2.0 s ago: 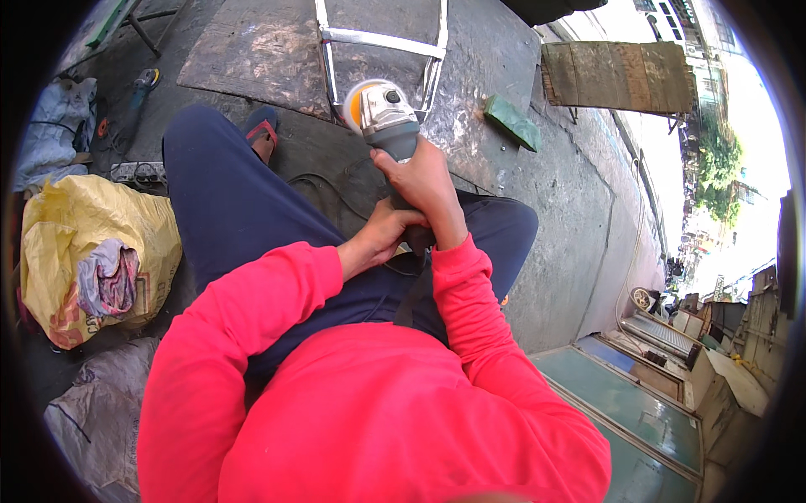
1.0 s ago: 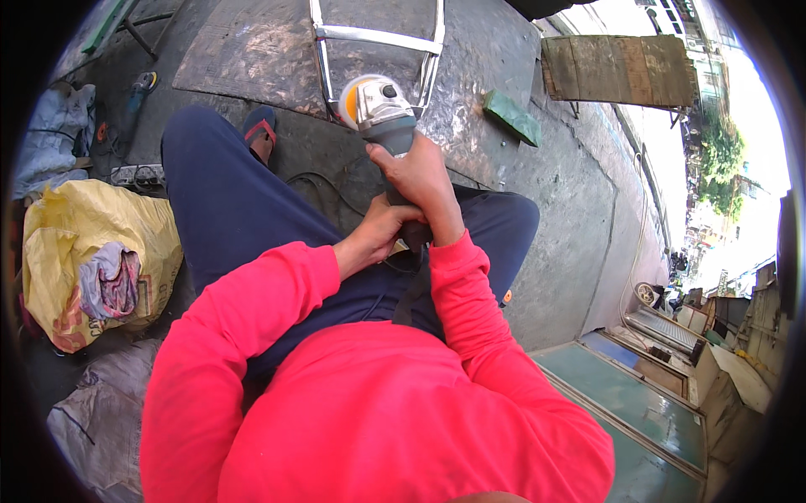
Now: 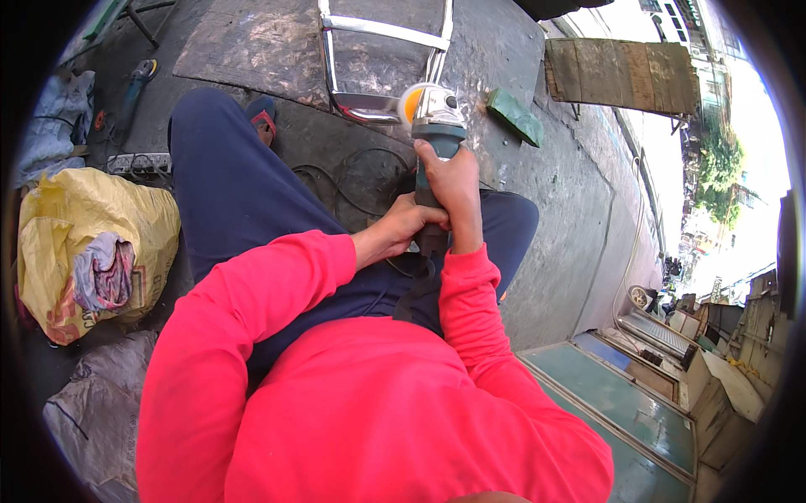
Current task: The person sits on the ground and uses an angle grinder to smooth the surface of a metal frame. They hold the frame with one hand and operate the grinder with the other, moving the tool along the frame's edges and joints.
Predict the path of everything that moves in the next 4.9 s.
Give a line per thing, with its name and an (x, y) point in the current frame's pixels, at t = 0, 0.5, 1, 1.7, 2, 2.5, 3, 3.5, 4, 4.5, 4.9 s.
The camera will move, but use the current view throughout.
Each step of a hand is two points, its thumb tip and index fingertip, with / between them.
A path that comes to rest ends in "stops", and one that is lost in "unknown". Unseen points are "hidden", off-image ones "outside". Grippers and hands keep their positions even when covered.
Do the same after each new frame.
teal angle grinder with orange disc: (436, 150) (414, 144) (392, 138) (413, 145) (440, 153) (439, 152) (440, 151) (428, 152) (422, 150) (425, 152) (430, 151)
left hand: (442, 221)/(446, 208) (432, 216)/(435, 201) (422, 209)/(427, 192) (429, 218)/(434, 204) (444, 221)/(448, 213) (440, 220)/(445, 212) (438, 219)/(443, 210) (435, 221)/(440, 210) stops
right hand: (414, 143)/(429, 151) (392, 141)/(415, 143) (373, 142)/(402, 139) (393, 145)/(415, 149) (423, 145)/(435, 160) (420, 144)/(436, 153) (417, 145)/(438, 155) (412, 147)/(433, 151) stops

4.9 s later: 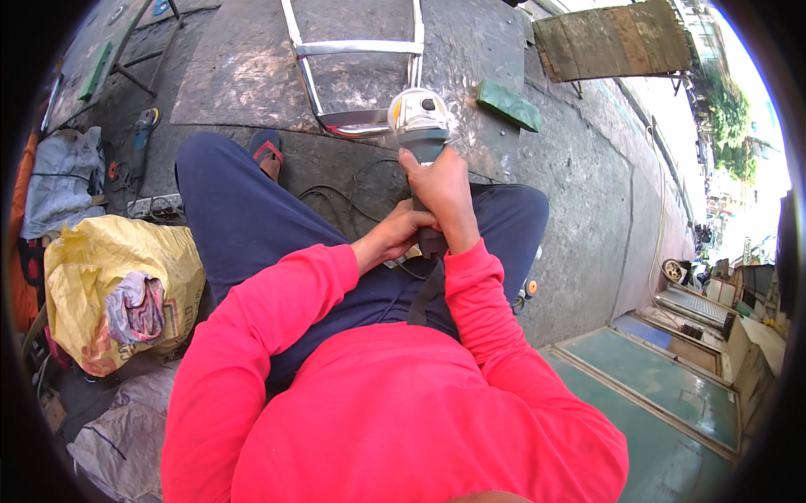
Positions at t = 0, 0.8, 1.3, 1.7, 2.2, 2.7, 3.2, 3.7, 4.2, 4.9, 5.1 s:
teal angle grinder with orange disc: (424, 155) (413, 148) (378, 143) (395, 146) (415, 147) (374, 143) (368, 141) (415, 148) (467, 174) (466, 175) (474, 181)
left hand: (436, 224)/(444, 211) (435, 218)/(440, 206) (415, 214)/(418, 198) (426, 216)/(431, 205) (436, 216)/(440, 207) (410, 206)/(418, 198) (408, 205)/(416, 197) (439, 217)/(443, 209) (471, 224)/(473, 223) (464, 216)/(440, 199) (387, 136)/(373, 143)
right hand: (401, 155)/(432, 159) (393, 149)/(418, 153) (357, 154)/(385, 152) (375, 154)/(398, 155) (393, 150)/(415, 154) (353, 154)/(382, 155) (351, 157)/(380, 156) (395, 152)/(417, 159) (456, 154)/(470, 172) (486, 145)/(472, 147) (494, 149)/(479, 149)

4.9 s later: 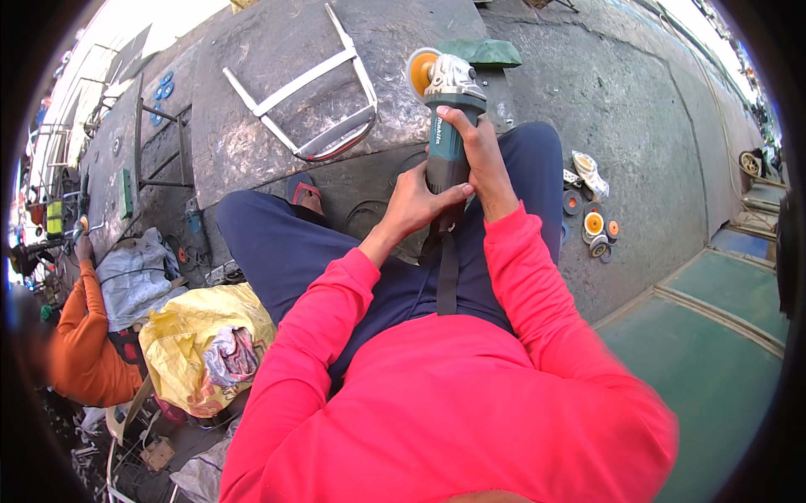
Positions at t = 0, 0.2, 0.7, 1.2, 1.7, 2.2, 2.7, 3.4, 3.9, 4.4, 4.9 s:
teal angle grinder with orange disc: (448, 145) (457, 148) (478, 147) (475, 141) (456, 118) (444, 100) (444, 97) (426, 107) (434, 55) (411, 50) (403, 48)
U-shaped chrome metal frame: (306, 83) (306, 83) (297, 82) (312, 96) (337, 90) (307, 84) stops
left hand: (464, 186)/(442, 178) (359, 145)/(357, 155) (274, 129)/(269, 130) (285, 143)/(278, 140) (306, 130)/(289, 140) (491, 154)/(465, 128) (497, 148)/(472, 136) (495, 154)/(464, 142) (491, 103)/(470, 93) (475, 80)/(458, 82) (468, 74)/(451, 77)
right hand: (445, 108)/(442, 116) (455, 108)/(449, 114) (485, 104)/(474, 111) (475, 103)/(468, 109) (446, 86)/(445, 96) (420, 90)/(448, 94) (414, 91)/(440, 92) (409, 109)/(437, 107) (405, 52)/(446, 56) (388, 56)/(426, 51) (382, 53)/(419, 47)

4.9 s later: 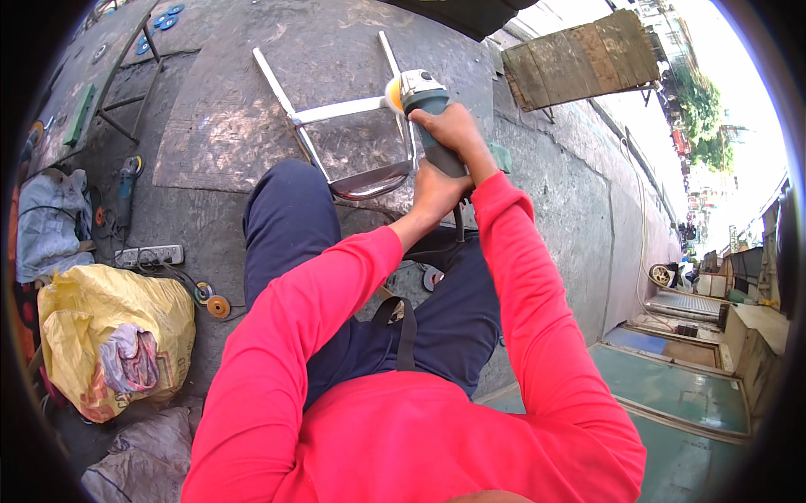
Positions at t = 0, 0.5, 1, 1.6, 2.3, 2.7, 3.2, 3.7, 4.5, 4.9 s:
teal angle grinder with orange disc: (432, 122) (421, 121) (415, 123) (391, 124) (376, 123) (367, 124) (355, 125) (347, 123) (347, 121) (344, 116)
left hand: (481, 176)/(459, 167) (473, 173)/(452, 167) (466, 174)/(448, 172) (448, 171)/(429, 169) (440, 175)/(416, 169) (434, 177)/(414, 173) (425, 175)/(402, 172) (415, 169)/(397, 168) stops
right hand: (413, 116)/(439, 123) (400, 121)/(427, 124) (392, 122)/(420, 124) (368, 125)/(399, 122) (355, 128)/(388, 124) (345, 132)/(380, 127) (333, 132)/(368, 125) (326, 131)/(362, 124) (322, 128)/(359, 121) (321, 125)/(359, 117)

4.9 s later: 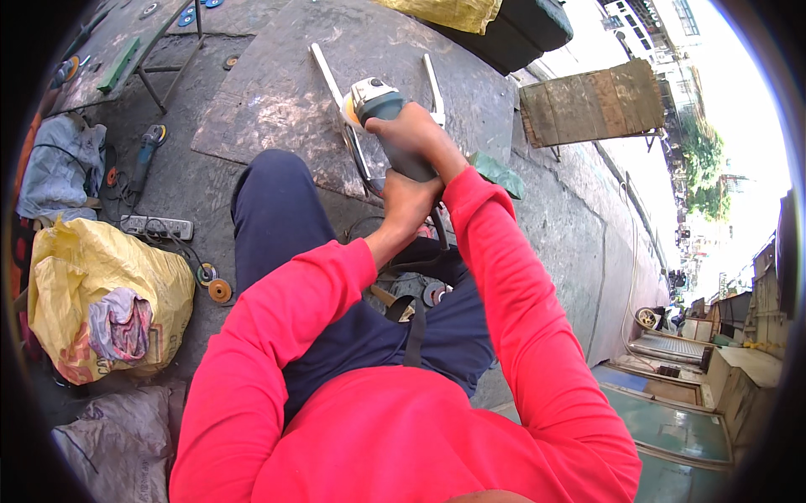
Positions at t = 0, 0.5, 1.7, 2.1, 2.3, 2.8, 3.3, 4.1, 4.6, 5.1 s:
teal angle grinder with orange disc: (392, 123) (400, 133) (452, 139) (434, 138) (462, 144) (462, 144) (464, 146) (465, 146) (463, 148) (483, 137)
left hand: (450, 175)/(433, 179) (452, 186)/(432, 179) (490, 188)/(473, 187) (481, 189)/(464, 187) (495, 194)/(478, 188) (497, 194)/(483, 191) (500, 199)/(483, 190) (499, 197)/(485, 191) (496, 199)/(482, 194) (507, 199)/(490, 184)
right hand: (370, 127)/(400, 128) (379, 133)/(407, 136) (431, 132)/(452, 139) (417, 136)/(439, 140) (440, 135)/(463, 144) (444, 137)/(465, 145) (450, 139)/(471, 149) (446, 139)/(466, 146) (445, 141)/(466, 148) (467, 126)/(486, 141)

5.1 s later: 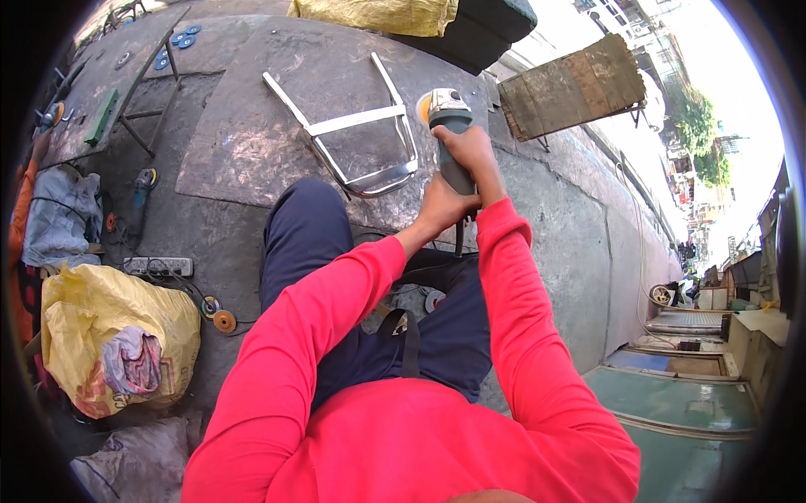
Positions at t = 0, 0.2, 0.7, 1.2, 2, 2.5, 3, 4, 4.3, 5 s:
teal angle grinder with orange disc: (452, 140) (438, 125) (412, 124) (349, 136) (463, 212) (482, 218) (482, 212) (479, 214) (475, 210) (481, 215)
U-shaped chrome metal frame: (356, 119) (356, 119) (356, 119) (356, 119) (356, 119) (356, 119) (356, 119) (356, 119) (431, 143) (537, 210)
left hand: (484, 198)/(467, 186) (471, 176)/(457, 175) (453, 169)/(443, 174) (414, 169)/(402, 170) (460, 262)/(438, 229) (451, 239)/(452, 260) (447, 231)/(451, 242) (316, 163)/(312, 175) (320, 153)/(317, 167) (368, 211)/(350, 212)
right hand: (434, 131)/(459, 143) (420, 117)/(444, 128) (390, 123)/(417, 125) (332, 146)/(358, 139) (471, 189)/(462, 191) (494, 195)/(482, 197) (500, 193)/(491, 189) (500, 191)/(477, 190) (500, 189)/(475, 187) (503, 195)/(475, 191)

